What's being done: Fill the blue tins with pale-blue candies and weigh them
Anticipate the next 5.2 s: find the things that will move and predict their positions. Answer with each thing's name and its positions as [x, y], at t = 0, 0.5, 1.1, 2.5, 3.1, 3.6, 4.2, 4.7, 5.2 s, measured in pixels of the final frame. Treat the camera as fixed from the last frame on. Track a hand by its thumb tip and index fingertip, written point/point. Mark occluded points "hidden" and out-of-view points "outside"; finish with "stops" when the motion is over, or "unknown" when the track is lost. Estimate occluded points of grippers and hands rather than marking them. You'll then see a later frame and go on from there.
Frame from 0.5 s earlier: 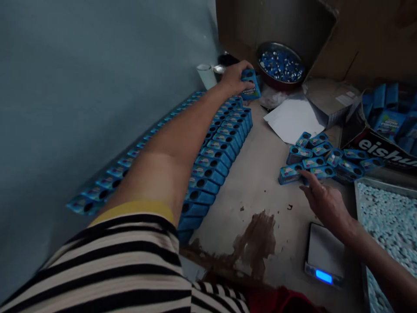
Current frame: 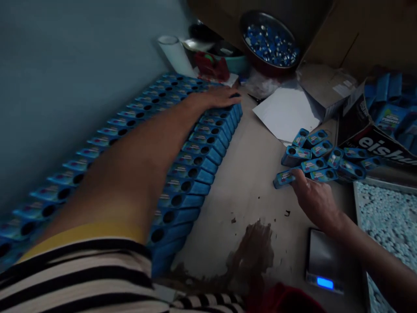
blue candy tin: [235, 86] [232, 106] hidden hidden hidden hidden hidden hidden hidden
blue candy tin: [285, 178] [289, 181] [339, 255] [341, 257] [338, 256] [371, 258] [377, 265] [338, 254] [341, 264]
right hand: [298, 184]/[291, 177] [298, 183]/[297, 179] [350, 269]/[342, 253] [381, 281]/[384, 278] [406, 281]/[399, 271] [384, 241]/[371, 251] [391, 246]/[378, 255] [376, 265]/[373, 252] [379, 266]/[378, 260]

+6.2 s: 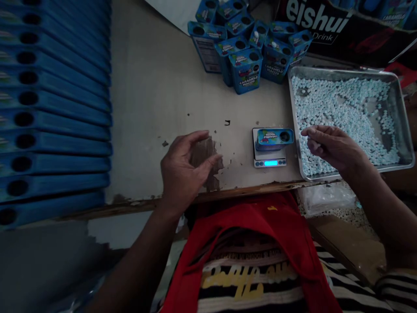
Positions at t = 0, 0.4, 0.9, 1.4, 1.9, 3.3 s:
blue candy tin: [274, 139] [274, 139] [274, 139] [274, 139] [277, 139] outside
blue candy tin: [246, 71] [246, 71] [246, 71] [246, 71] [246, 71] [248, 81]
left hand: [218, 153]/[209, 133] [227, 154]/[223, 137] [228, 155]/[226, 139] [252, 150]/[251, 124] [275, 147]/[281, 135] outside
right hand: [303, 131]/[303, 136] [279, 138]/[280, 137] [325, 137]/[330, 126] [303, 134]/[302, 132] [299, 73]/[305, 97] [261, 81]/[259, 85]

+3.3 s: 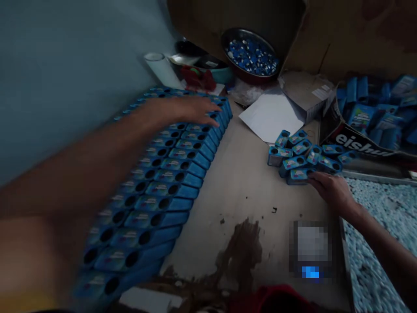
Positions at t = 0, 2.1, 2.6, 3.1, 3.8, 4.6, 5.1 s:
blue candy tin: [300, 177] [315, 243] [315, 243] [315, 243] [315, 243] [315, 243] [359, 254]
left hand: [224, 128]/[220, 118] [262, 259]/[264, 242] unknown

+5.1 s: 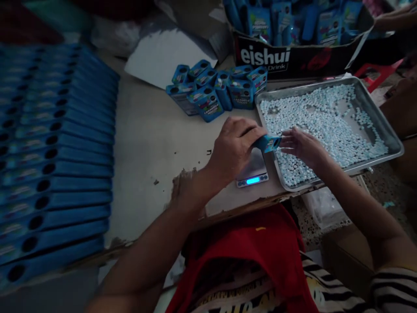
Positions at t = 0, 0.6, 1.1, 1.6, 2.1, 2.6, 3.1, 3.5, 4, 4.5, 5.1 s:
blue candy tin: [266, 142] [287, 122] [255, 130] [241, 156] [241, 155] [241, 155] [241, 155] [247, 152] [267, 130] [247, 154] [245, 155]
left hand: [254, 139]/[268, 133] [284, 117]/[292, 120] [254, 139]/[243, 124] [245, 165]/[230, 151] [188, 173]/[166, 163] [204, 174]/[188, 160] [227, 170]/[204, 148] [245, 156]/[240, 145] [257, 128]/[264, 121] [247, 162]/[234, 150] [195, 178]/[182, 163]
right hand: [288, 120]/[283, 134] [286, 119]/[284, 129] [282, 129]/[278, 128] [280, 125]/[281, 129] [278, 129]/[280, 126] [273, 129]/[276, 128] [277, 126]/[278, 127] [276, 133]/[275, 132] [284, 121]/[277, 128] [275, 135]/[275, 129] [275, 131]/[275, 128]

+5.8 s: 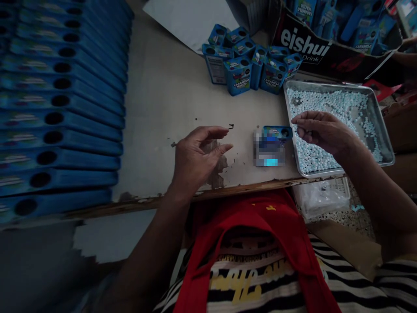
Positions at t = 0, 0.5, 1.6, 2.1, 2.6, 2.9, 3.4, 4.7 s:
blue candy tin: [276, 136] [279, 135] [104, 193] stops
blue candy tin: [274, 76] [274, 76] [274, 133] [279, 138] [275, 137] stops
handful of pale-blue candies: hidden hidden hidden hidden hidden [315, 139] [332, 130] [304, 126]
left hand: [232, 143]/[228, 131] [270, 139]/[280, 129] [102, 188]/[109, 179] [101, 192]/[106, 178] [229, 165]/[237, 159] [231, 158]/[236, 151] [252, 152]/[247, 128] [257, 132]/[255, 127]
right hand: [292, 118]/[295, 122] [300, 107]/[297, 101] [281, 134]/[281, 136] [283, 142]/[281, 137] [299, 151]/[296, 135] [310, 143]/[310, 140] [330, 113]/[320, 129] [295, 115]/[292, 121]

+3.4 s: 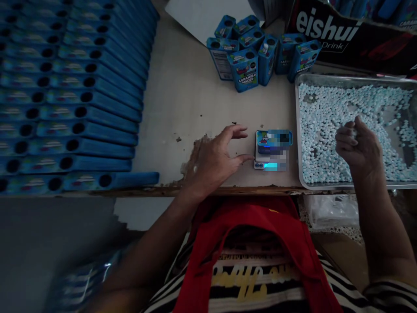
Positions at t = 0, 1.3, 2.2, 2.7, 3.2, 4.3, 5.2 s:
handful of pale-blue candies: [352, 136] [306, 132] [304, 133] [302, 137] [315, 133] hidden hidden
left hand: [252, 154]/[247, 128] [252, 134]/[251, 128] [235, 143]/[237, 127] [232, 145]/[232, 125] [235, 147]/[235, 128] [266, 149]/[269, 127] [267, 152]/[269, 129]
right hand: [352, 115]/[337, 134] [295, 117]/[293, 124] [287, 117]/[287, 129] [278, 122]/[282, 136] [294, 108]/[296, 121] [277, 134]/[284, 135] [289, 106]/[294, 124]

